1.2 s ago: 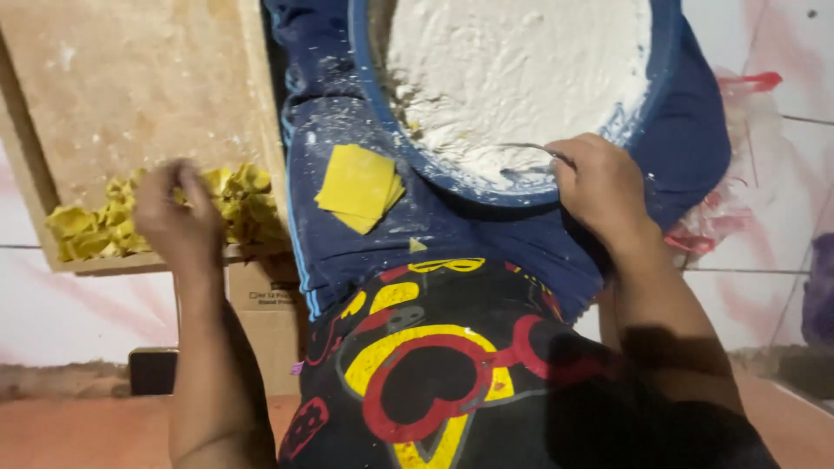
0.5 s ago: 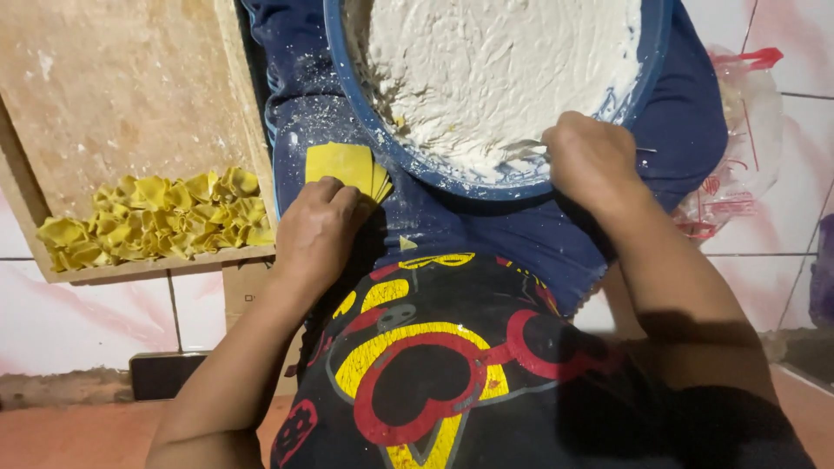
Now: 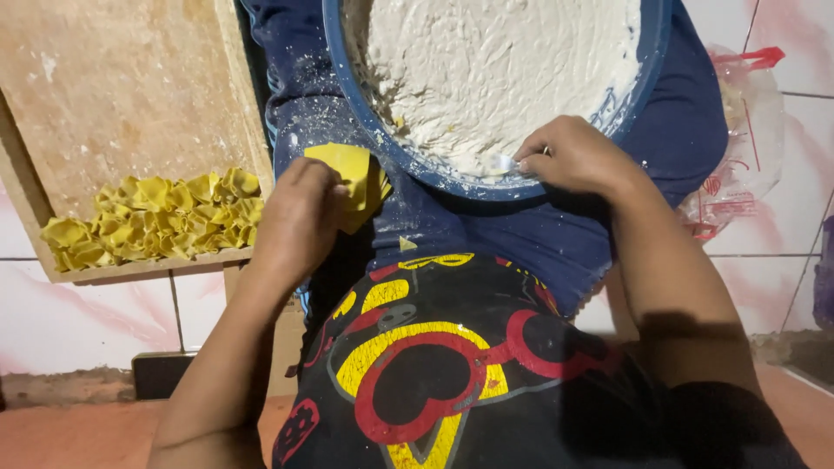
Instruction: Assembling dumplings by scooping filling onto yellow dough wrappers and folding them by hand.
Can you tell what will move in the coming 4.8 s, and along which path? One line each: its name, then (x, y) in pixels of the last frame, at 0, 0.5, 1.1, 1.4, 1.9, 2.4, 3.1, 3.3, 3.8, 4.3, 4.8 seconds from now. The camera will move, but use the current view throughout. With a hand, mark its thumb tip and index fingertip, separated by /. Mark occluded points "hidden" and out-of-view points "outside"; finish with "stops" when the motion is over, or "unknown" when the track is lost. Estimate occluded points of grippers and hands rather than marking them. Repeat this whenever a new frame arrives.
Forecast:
metal fork: (532, 159) (394, 147) (419, 122) (401, 157) (439, 156) (501, 132) (456, 153) (437, 161) (434, 158) (459, 158) (427, 181)
yellow dough wrapper: (339, 175) (334, 150) (302, 146) (363, 153) (346, 138) (321, 145) (363, 155) (390, 176) (373, 159) (345, 140) (383, 171)
left hand: (343, 189)/(334, 192) (309, 156)/(325, 162) (246, 148)/(266, 132) (314, 141)/(339, 133) (277, 127)/(307, 131) (258, 139)/(284, 152) (309, 147)/(332, 156) (346, 159)/(370, 163) (318, 135)/(350, 146) (278, 130)/(317, 128) (373, 135)/(407, 177)
right hand: (529, 167)/(522, 165) (386, 186)/(392, 151) (412, 151)/(423, 120) (406, 166)/(393, 154) (424, 160)/(419, 133) (510, 140)/(505, 142) (471, 155)/(456, 144) (443, 162)/(436, 161) (443, 163)/(434, 153) (456, 161)/(444, 147) (415, 171)/(402, 162)

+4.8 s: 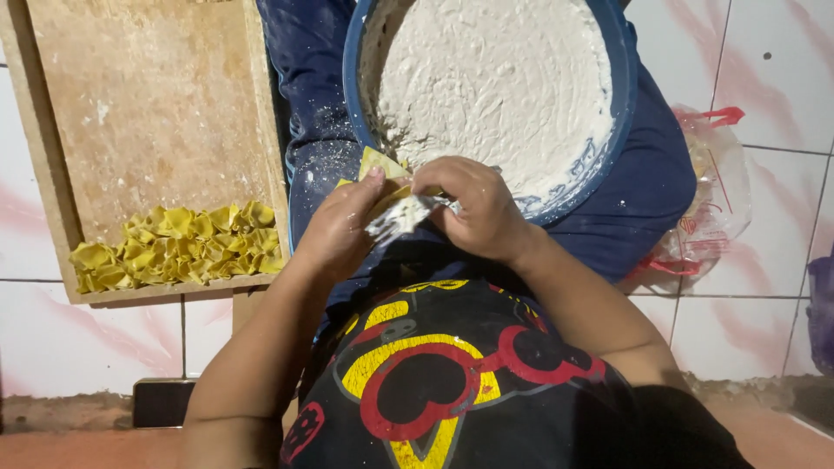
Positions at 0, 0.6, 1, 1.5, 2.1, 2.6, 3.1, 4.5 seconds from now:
metal fork: (433, 203) (447, 203) (451, 198) (462, 175) (428, 192) (465, 159) (486, 162) (503, 203)
yellow dough wrapper: (391, 197) (400, 202) (397, 203) (417, 197) (403, 200) (98, 230) (101, 230) hidden
left hand: (386, 162)/(414, 201) (397, 202)/(403, 187) (398, 199)/(399, 187) (414, 204)/(405, 190) (404, 218)/(400, 192) (121, 214)/(112, 225) (117, 232)/(116, 231) (410, 183)/(406, 191)
right hand: (422, 194)/(410, 186) (422, 197)/(412, 196) (422, 198)/(415, 185) (433, 197)/(433, 188) (405, 196)/(411, 195) (455, 176)/(451, 180) (479, 185)/(473, 171) (510, 209)/(500, 209)

